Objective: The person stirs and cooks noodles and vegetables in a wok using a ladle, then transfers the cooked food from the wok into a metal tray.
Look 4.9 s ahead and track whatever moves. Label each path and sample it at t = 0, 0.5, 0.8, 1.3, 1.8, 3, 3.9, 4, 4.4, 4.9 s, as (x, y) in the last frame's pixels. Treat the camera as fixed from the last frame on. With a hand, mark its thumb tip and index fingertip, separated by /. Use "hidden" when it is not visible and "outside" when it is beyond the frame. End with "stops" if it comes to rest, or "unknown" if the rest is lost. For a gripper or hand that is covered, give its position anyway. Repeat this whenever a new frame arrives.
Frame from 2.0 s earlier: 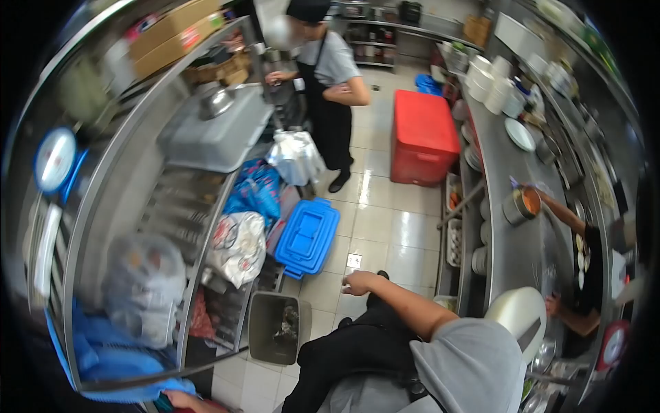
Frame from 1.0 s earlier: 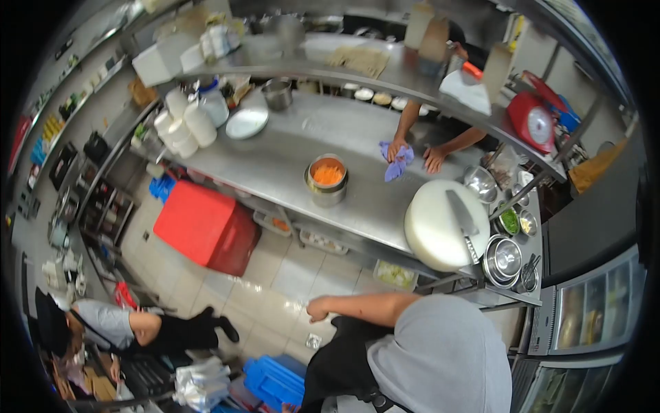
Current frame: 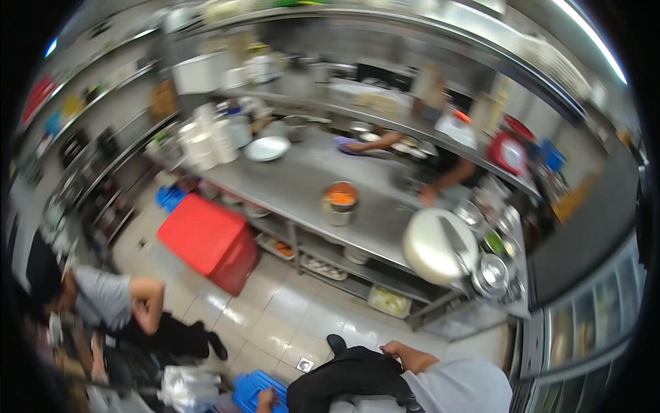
left hand: (271, 386)/(277, 392) (278, 372)/(279, 377) (286, 351)/(285, 357) (318, 372)/(317, 378) (366, 370)/(360, 374) (426, 392)/(422, 396) outside outside outside outside
right hand: (376, 346)/(380, 353) (359, 325)/(364, 334) (380, 341)/(386, 351) (420, 358)/(420, 368) (449, 384)/(449, 389) (494, 346)/(492, 348) (438, 348)/(437, 349) (420, 345)/(419, 347) (369, 359)/(375, 360) (328, 329)/(336, 330)

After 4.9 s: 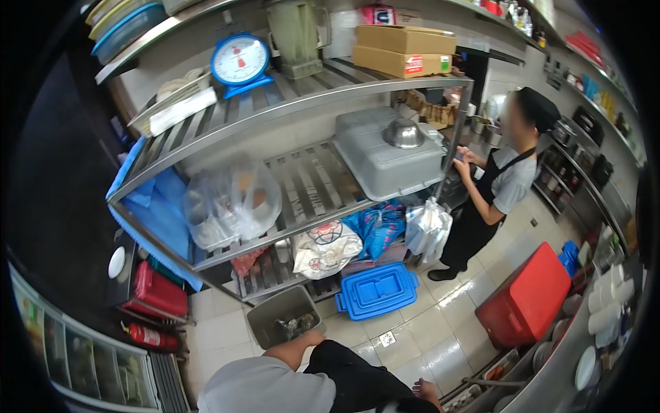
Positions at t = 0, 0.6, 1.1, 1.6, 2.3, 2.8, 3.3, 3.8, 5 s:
rectangular steel tray: hidden hidden hidden hidden hidden (293, 202) (323, 266) (336, 375) outside
left hand: (326, 339)/(320, 338) (443, 346)/(452, 334) (333, 300)/(330, 294) (286, 243)/(275, 240) (269, 244)/(260, 243) (267, 241)/(259, 241) (277, 251)/(271, 250) (301, 354)/(320, 354) outside
right hand: (420, 377)/(412, 382) (444, 324)/(420, 320) (479, 328)/(462, 323) (341, 265)/(332, 269) (283, 224)/(284, 223) (300, 213)/(301, 212) (358, 276)/(352, 279) (290, 402)/(301, 400) outside

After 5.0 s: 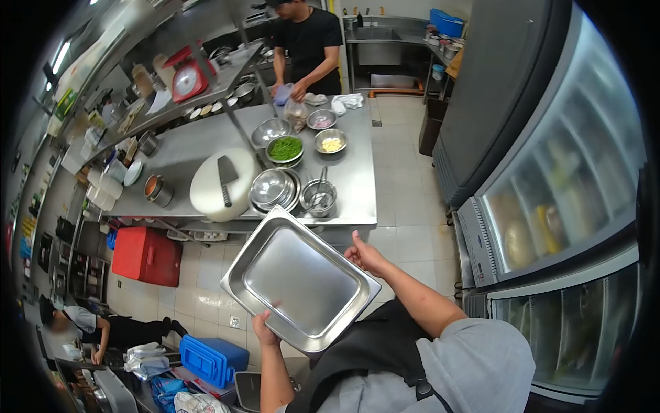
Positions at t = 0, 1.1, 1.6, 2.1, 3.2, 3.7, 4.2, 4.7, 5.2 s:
rectangular steel tray: (299, 279) (457, 231) (455, 218) (421, 147) (388, 76) (370, 73) (352, 73) stops
steel bowl of yellow slices: (331, 142) (331, 142) (331, 142) (331, 142) (331, 142) (331, 142) (330, 142) (324, 119) (328, 90)
steel bowl of chopped red onion: (322, 121) (322, 121) (322, 121) (322, 121) (322, 121) (322, 121) (322, 121) (322, 121) (330, 91)
left hand: (266, 312)/(274, 299) (351, 325)/(352, 333) (388, 278)/(385, 281) (402, 161)/(392, 163) (382, 83)/(382, 88) (348, 94)/(352, 97) (338, 139)/(339, 142) (334, 120)/(333, 127) (335, 91)/(336, 94)
right hand: (357, 231)/(346, 260) (474, 233)/(474, 230) (471, 219)/(471, 213) (447, 152)/(445, 154) (414, 74)/(411, 77) (389, 67)/(388, 70) (368, 64)/(369, 67) (363, 63)/(365, 65) (360, 61)/(362, 63)

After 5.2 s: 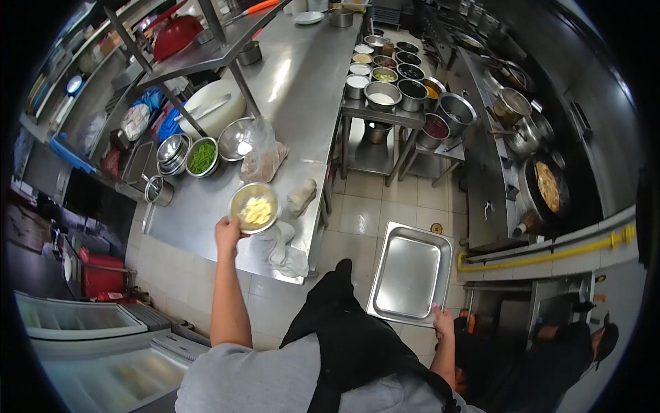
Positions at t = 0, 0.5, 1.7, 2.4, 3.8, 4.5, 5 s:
rectangular steel tray: (410, 274) (423, 214) (288, 212) (261, 221) hidden (265, 225) hidden
steel bowl of yellow slices: (254, 209) (310, 111) (304, 106) stops
steel bowl of chopped red onion: (257, 213) (313, 113) (307, 107) (307, 107) hidden hidden hidden
crumpled white towel: (283, 251) (283, 251) (207, 214) (206, 199) (206, 199) (206, 199) hidden
folded beige cloth: (301, 197) hidden hidden (301, 189) hidden (283, 214) (384, 164)
long steel ladle: hidden hidden hidden hidden hidden (515, 103) (544, 123)
left hand: (240, 217)/(240, 219) (313, 119)/(313, 124) (198, 211)/(191, 213) (249, 262)/(249, 265) (403, 131)/(400, 138) (284, 194)/(294, 211) (341, 134)/(342, 141)
right hand: (435, 304)/(432, 308) (448, 242)/(447, 248) (327, 186)/(338, 190) (298, 187)/(304, 188) (468, 120)/(463, 122) (496, 116)/(495, 122) (525, 143)/(523, 146)

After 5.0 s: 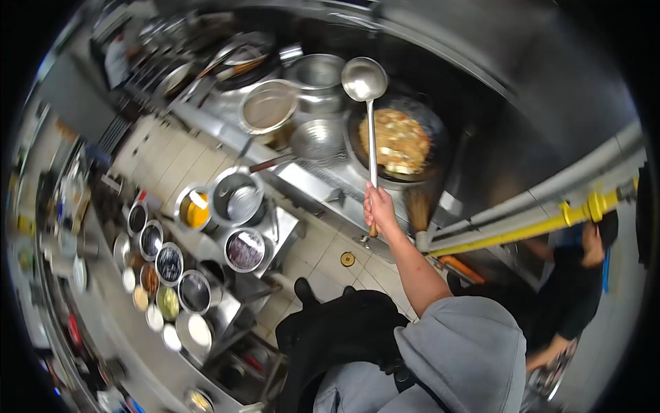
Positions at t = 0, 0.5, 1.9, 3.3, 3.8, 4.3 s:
folded beige cloth: (280, 379) (291, 260) (352, 169) (384, 201) (393, 220) (379, 225)
long steel ladle: (369, 119) (434, 138) (417, 168) (412, 158) stops
left hand: (233, 386)/(238, 380) (296, 261)/(294, 253) (356, 161)/(359, 166) (378, 200)/(381, 192) (349, 221)/(363, 199) (367, 216)/(370, 211)
right hand: (368, 187)/(369, 194) (432, 165)/(437, 165) (447, 201)/(450, 196) (414, 201)/(396, 189) (401, 217)/(394, 203) (387, 220)/(386, 210)

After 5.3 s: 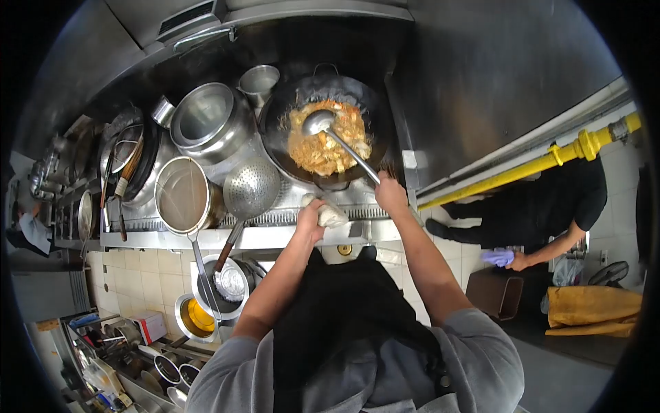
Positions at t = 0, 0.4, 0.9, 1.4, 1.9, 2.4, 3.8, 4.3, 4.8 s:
folded beige cloth: (327, 212) (335, 196) (330, 192) (338, 207) (337, 217) (338, 227) (335, 192) (336, 195) (342, 206)
long steel ladle: (342, 145) (336, 122) (368, 161) (365, 181) (357, 180) (354, 169) (359, 134) (353, 159) (365, 185)
black wok with noodles and vegetables: (327, 132) (324, 132) (326, 130) (327, 137) (321, 136) (322, 146) (326, 130) (327, 132) (324, 144)
left hand: (323, 196)/(327, 198) (332, 181)/(336, 181) (328, 180)/(331, 179) (332, 188)/(336, 187) (334, 205)/(335, 201) (335, 217)/(335, 212) (330, 180)/(332, 179) (331, 179)/(335, 180) (332, 188)/(334, 187)
right hand: (377, 186)/(385, 175) (356, 160)/(360, 151) (421, 206)/(422, 189) (412, 209)/(412, 199) (397, 231)/(398, 214) (390, 220)/(391, 205) (374, 177)/(378, 170) (401, 190)/(393, 174) (421, 209)/(423, 206)

